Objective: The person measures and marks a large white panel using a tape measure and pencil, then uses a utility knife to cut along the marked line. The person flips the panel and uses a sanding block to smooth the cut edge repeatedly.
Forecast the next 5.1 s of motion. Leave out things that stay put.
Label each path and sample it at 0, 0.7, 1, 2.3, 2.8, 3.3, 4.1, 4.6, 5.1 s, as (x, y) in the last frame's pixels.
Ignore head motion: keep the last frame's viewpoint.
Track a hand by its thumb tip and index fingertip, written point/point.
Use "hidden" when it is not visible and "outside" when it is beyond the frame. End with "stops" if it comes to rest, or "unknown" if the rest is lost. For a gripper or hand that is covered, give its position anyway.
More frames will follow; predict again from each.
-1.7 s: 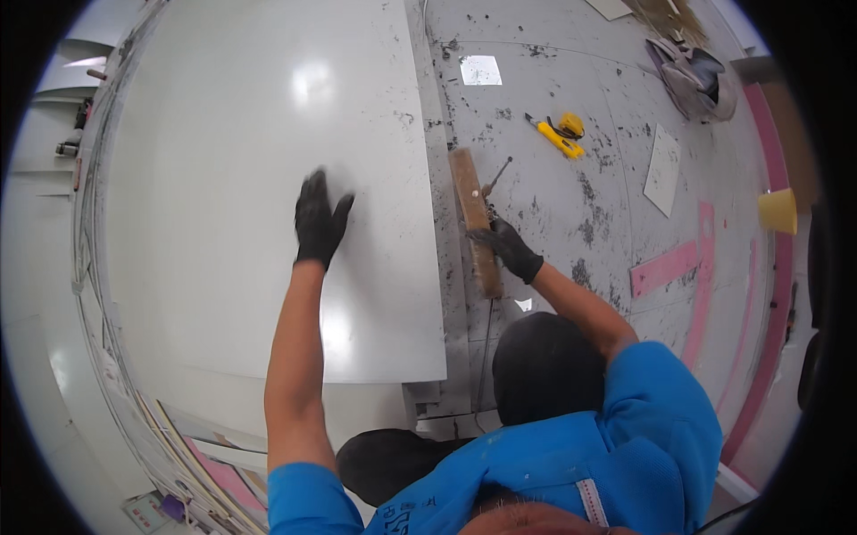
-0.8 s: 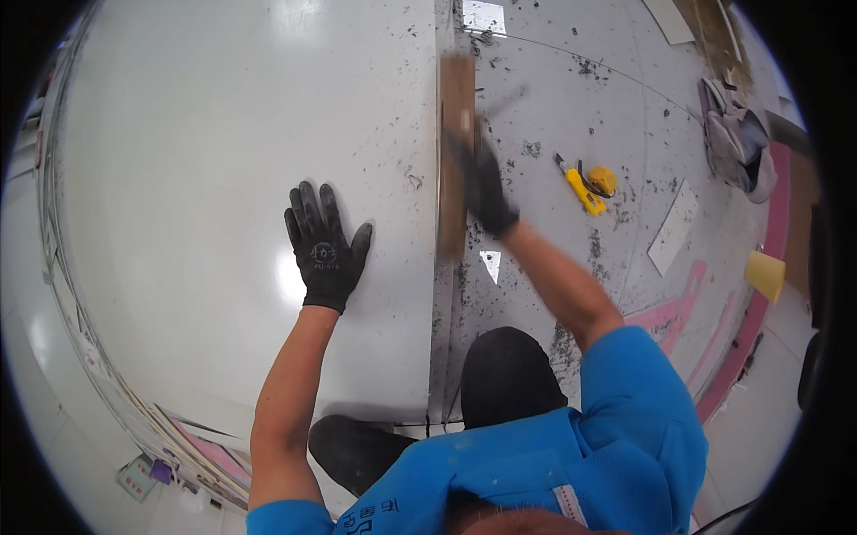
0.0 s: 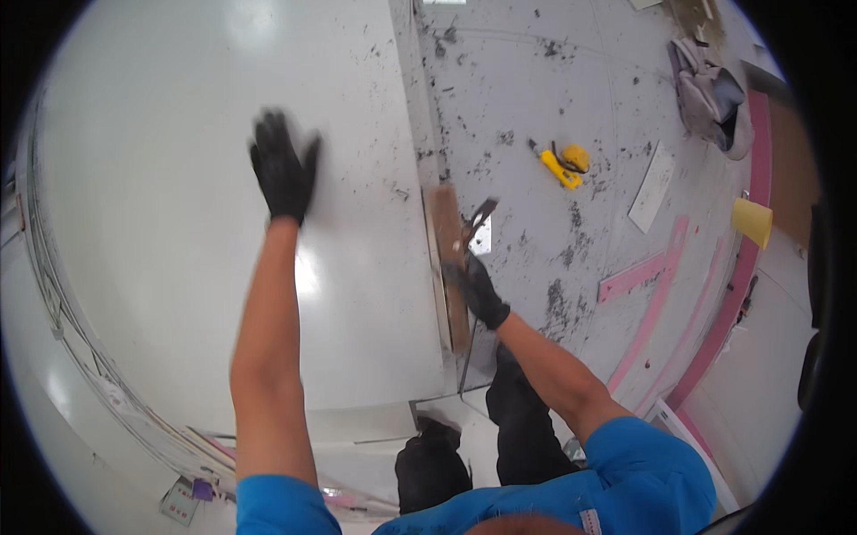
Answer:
large white panel: (248, 181) (248, 181) (248, 181) (248, 181) (248, 181) (248, 181) (272, 155) (234, 158) (167, 176)
wooden hand plane: (451, 267) (439, 213) (435, 164) (438, 236) (421, 100) (449, 343) (500, 305) stops
left hand: (319, 141)/(278, 113) (313, 136)/(270, 109) (320, 146)/(274, 119) (314, 123)/(269, 97) (320, 117)/(274, 90) (300, 125)/(259, 104) (338, 308)/(315, 292) (257, 383)/(268, 358) (188, 441)/(183, 425)
right hand: (443, 262)/(444, 245) (438, 210)/(445, 199) (437, 162)/(451, 142) (432, 224)/(450, 205) outside (443, 338)/(450, 326) (446, 327)/(448, 314) (437, 340)/(431, 332) (413, 507)/(413, 470)

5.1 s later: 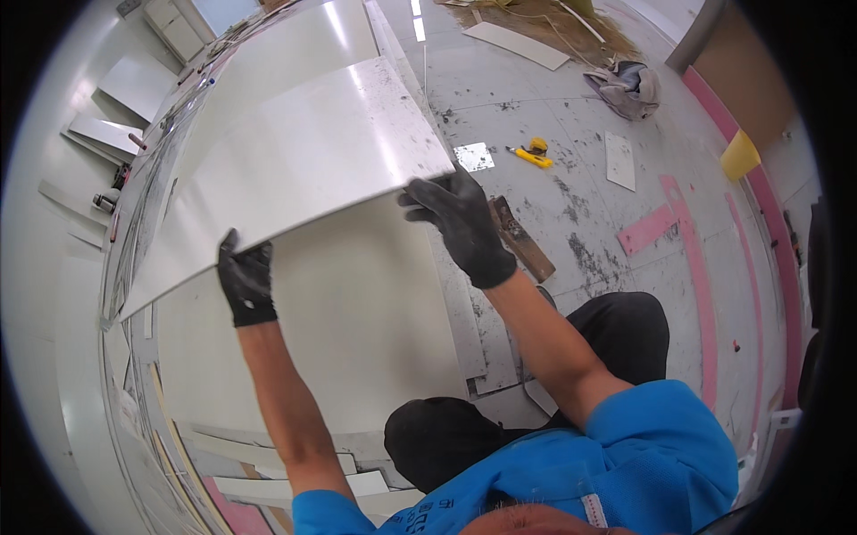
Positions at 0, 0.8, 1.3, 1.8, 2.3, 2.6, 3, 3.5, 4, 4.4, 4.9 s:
large white panel: (295, 160) (269, 140) (272, 141) (273, 140) (329, 215) (338, 226) (322, 243) stops
wooden hand plane: (520, 239) (520, 239) (520, 239) (520, 239) (520, 239) (520, 239) (514, 244) (476, 167) (473, 170) (485, 186) (419, 104)
left hand: (230, 233)/(237, 223) (199, 202)/(215, 190) (202, 204)/(214, 193) (206, 210)/(219, 200) (335, 338)/(344, 328) (363, 375)/(377, 379) (377, 249)/(360, 238) (405, 212)/(382, 194) (377, 175)/(362, 155) (368, 137)/(351, 125) (369, 135)/(351, 126)
right hand: (414, 178)/(419, 178) (393, 122)/(397, 127) (397, 123)/(400, 128) (419, 121)/(404, 140) (474, 122)/(489, 127) (525, 224)/(540, 211) (519, 274)/(532, 251) (486, 198)/(498, 183) (480, 198)/(495, 184) (490, 211)/(504, 192) (419, 114)/(426, 122)

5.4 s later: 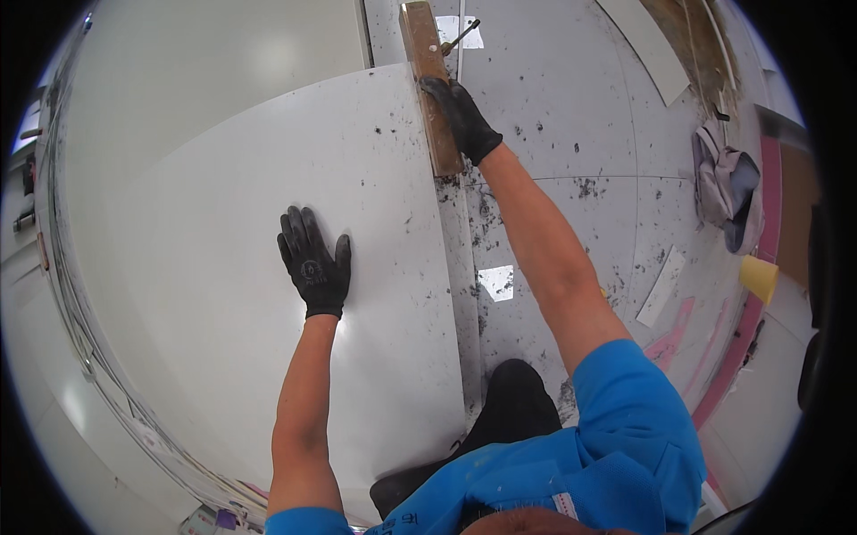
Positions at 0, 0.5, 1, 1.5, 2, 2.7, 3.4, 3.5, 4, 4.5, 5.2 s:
wooden hand plane: (433, 88) (463, 266) (442, 125) (447, 108) (470, 368) (465, 307) (476, 406) (476, 376) (475, 451) (477, 455) (478, 420)
right hand: (425, 78)/(421, 85) (452, 273)/(461, 253) (431, 119)/(435, 124) (421, 82)/(428, 80) (461, 372)/(467, 351) (442, 219)/(436, 207) (469, 377)/(470, 355) (466, 324)/(464, 299) (472, 430)/(477, 415) (476, 426)/(478, 411) (483, 388)/(498, 374)

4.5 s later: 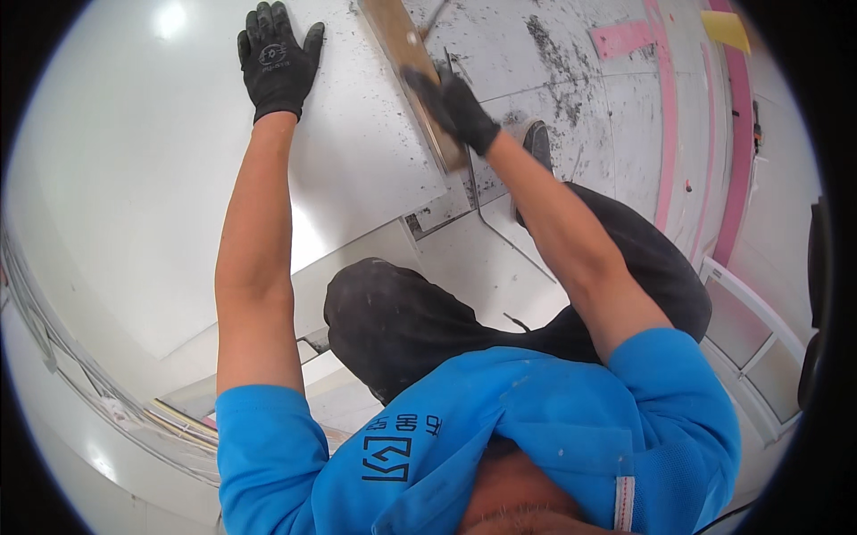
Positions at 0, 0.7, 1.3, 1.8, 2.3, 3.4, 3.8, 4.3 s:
large white panel: (234, 107) (234, 107) (172, 88) (63, 108) hidden hidden (54, 97) (148, 126)
wooden hand plane: (416, 78) (409, 70) (442, 96) stops
left hand: (320, 27)/(280, 3) (286, 199)/(257, 183) (256, 258)/(278, 227) (79, 426)/(86, 374) unknown
right hand: (414, 88)/(417, 91) (414, 69)/(430, 50) (411, 81)/(399, 82) unknown

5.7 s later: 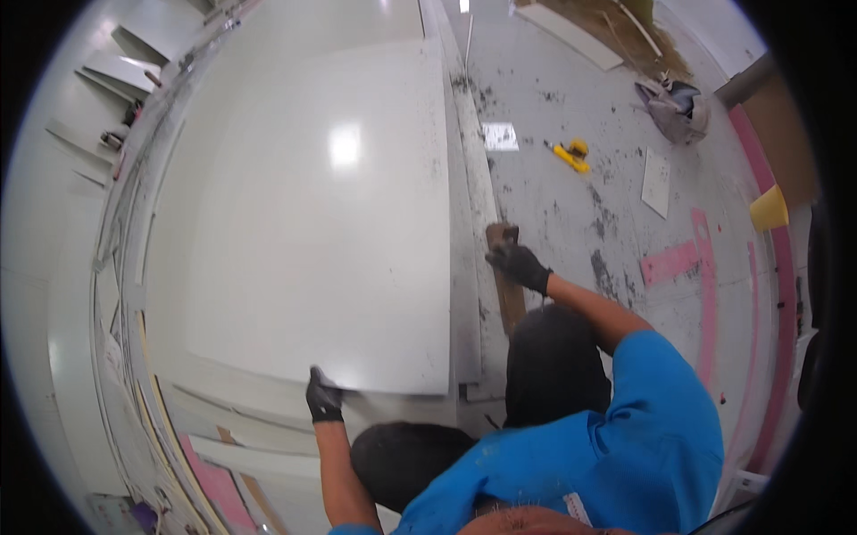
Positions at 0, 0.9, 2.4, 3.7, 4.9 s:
large white panel: (321, 207) (323, 209) (327, 222) (328, 236) (283, 257)
left hand: (310, 366)/(323, 357) (306, 365)/(319, 355) (312, 361)/(321, 352) (313, 390)/(317, 386) (345, 366)/(354, 358)
right hand: (487, 258)/(496, 257) (489, 273)/(496, 274) (497, 268)/(494, 272) (475, 190)/(478, 204) (422, 254)/(423, 267)

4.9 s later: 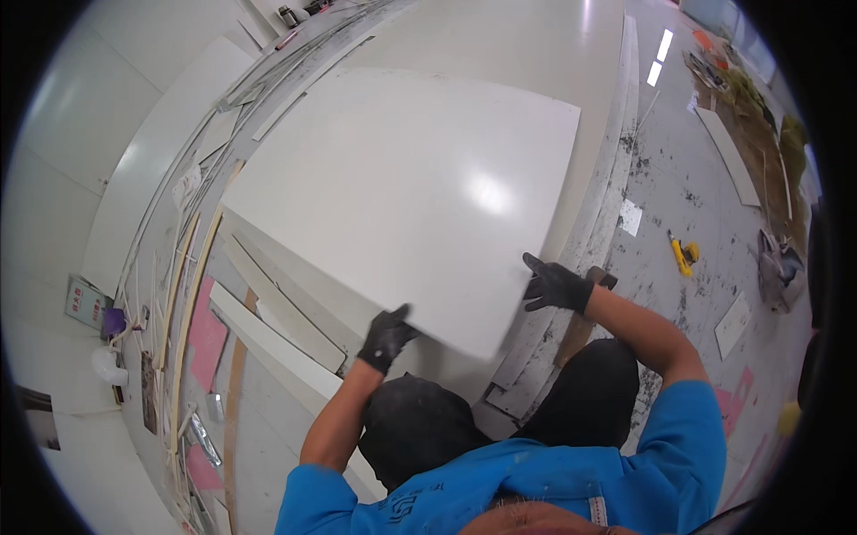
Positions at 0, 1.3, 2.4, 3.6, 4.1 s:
large white panel: (415, 187) (445, 199) (433, 191) (442, 211) (441, 216)
wooden hand plane: (584, 314) (584, 314) (615, 311) (651, 323) (651, 323)
left hand: (409, 306)/(417, 306) (392, 331)/(413, 333) (294, 357)/(307, 353) (303, 401)/(289, 407) (302, 395)/(306, 394)
right hand: (528, 254)/(520, 267) (625, 177)/(630, 179) (595, 315)/(618, 312) (589, 260)/(580, 263) (590, 260)/(579, 256)

